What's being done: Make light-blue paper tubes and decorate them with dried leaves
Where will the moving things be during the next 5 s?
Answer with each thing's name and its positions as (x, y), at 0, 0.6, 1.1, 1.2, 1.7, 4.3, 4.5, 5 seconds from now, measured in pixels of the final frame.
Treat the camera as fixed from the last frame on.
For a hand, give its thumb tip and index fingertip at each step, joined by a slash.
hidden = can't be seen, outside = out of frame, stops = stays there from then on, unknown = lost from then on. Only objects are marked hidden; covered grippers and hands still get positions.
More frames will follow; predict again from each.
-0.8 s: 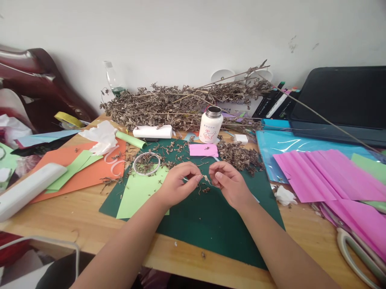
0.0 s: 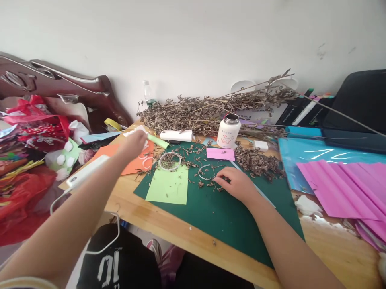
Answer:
left hand: (150, 138)/(151, 143) (199, 180)/(199, 182) (194, 161)/(190, 167) (185, 153)/(182, 156) (204, 184)/(200, 185) unknown
right hand: (216, 178)/(217, 180) (216, 180)/(215, 182) (225, 175)/(222, 177) (238, 169)/(235, 171) (224, 186)/(225, 183) (186, 243)/(174, 226) (219, 172)/(213, 154) (219, 165)/(213, 165)

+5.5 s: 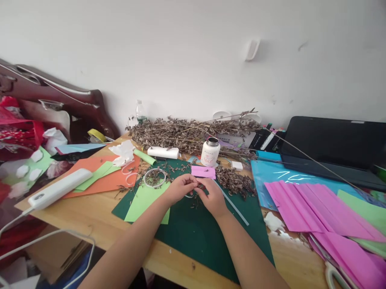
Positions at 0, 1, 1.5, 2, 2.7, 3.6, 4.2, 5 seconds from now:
left hand: (197, 184)/(197, 185) (191, 181)/(191, 182) (196, 187)/(193, 191) (193, 183)/(199, 179) (196, 192)/(187, 199) stops
right hand: (198, 187)/(195, 180) (210, 180)/(205, 173) (192, 192)/(192, 188) (229, 176)/(228, 173) (201, 117)/(203, 121) (174, 128)/(174, 128) (208, 129)/(208, 127) (217, 106)/(215, 108)

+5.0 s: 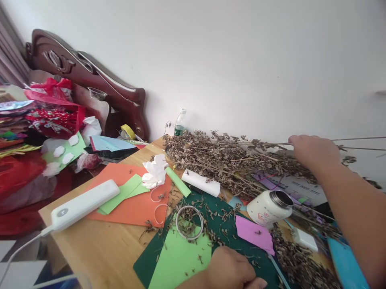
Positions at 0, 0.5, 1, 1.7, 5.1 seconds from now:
left hand: (263, 287)/(244, 285) (260, 281)/(245, 282) (260, 280)/(244, 280) (261, 284)/(245, 282) (318, 288)/(285, 227)
right hand: (302, 146)/(293, 145) (327, 149)/(330, 153) (268, 163)/(266, 161) (266, 164)/(268, 165) unknown

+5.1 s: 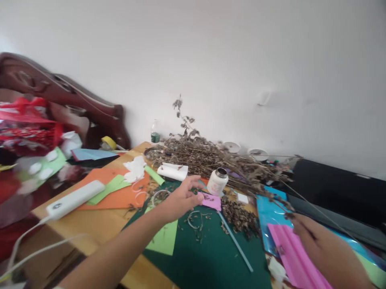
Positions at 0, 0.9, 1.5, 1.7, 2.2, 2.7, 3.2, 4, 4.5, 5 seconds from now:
long dried leafy branch: hidden (158, 250) (178, 199) (188, 202) (190, 198) (181, 214) (170, 202) (160, 195) (158, 194) (157, 194)
left hand: (202, 194)/(200, 178) (176, 261)/(180, 257) (195, 215)/(195, 214) (202, 216)/(199, 215) (194, 214)/(195, 203) (189, 214)/(195, 216) (171, 199)/(175, 201) (160, 189)/(164, 194) stops

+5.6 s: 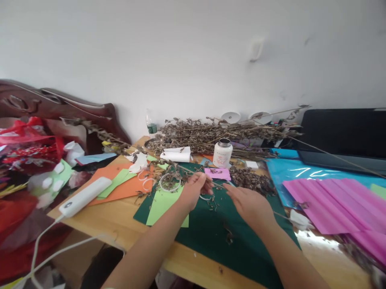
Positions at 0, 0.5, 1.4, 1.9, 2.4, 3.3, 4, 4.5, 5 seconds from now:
long dried leafy branch: (188, 171) (189, 167) (182, 160) (182, 158) (183, 164) (187, 160) (185, 166) stops
left hand: (205, 173)/(210, 180) (200, 171)/(198, 175) (189, 170)/(193, 169) (186, 167)/(186, 167) (188, 167)/(186, 169) (207, 180)/(205, 183) (193, 169)/(196, 171) (190, 169)/(189, 173) (188, 169)/(186, 169)
right hand: (231, 193)/(224, 184) (242, 190)/(233, 184) (245, 187)/(239, 180) (242, 187)/(237, 181) (240, 188)/(235, 183) (245, 187)/(239, 181) (244, 188)/(239, 183) (243, 189)/(238, 184) (241, 189)/(237, 184)

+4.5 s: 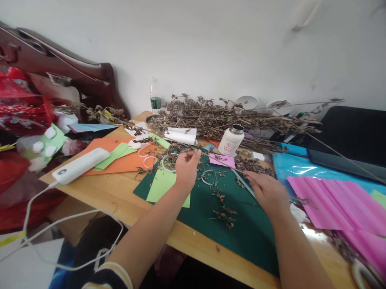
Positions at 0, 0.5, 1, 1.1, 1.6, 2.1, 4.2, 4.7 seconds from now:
left hand: (199, 151)/(196, 155) (196, 150)/(193, 151) (198, 152)/(196, 153) (197, 151)/(196, 154) (199, 152)/(199, 154) (196, 149)/(192, 154) (225, 181)/(222, 183) (235, 187)/(235, 180)

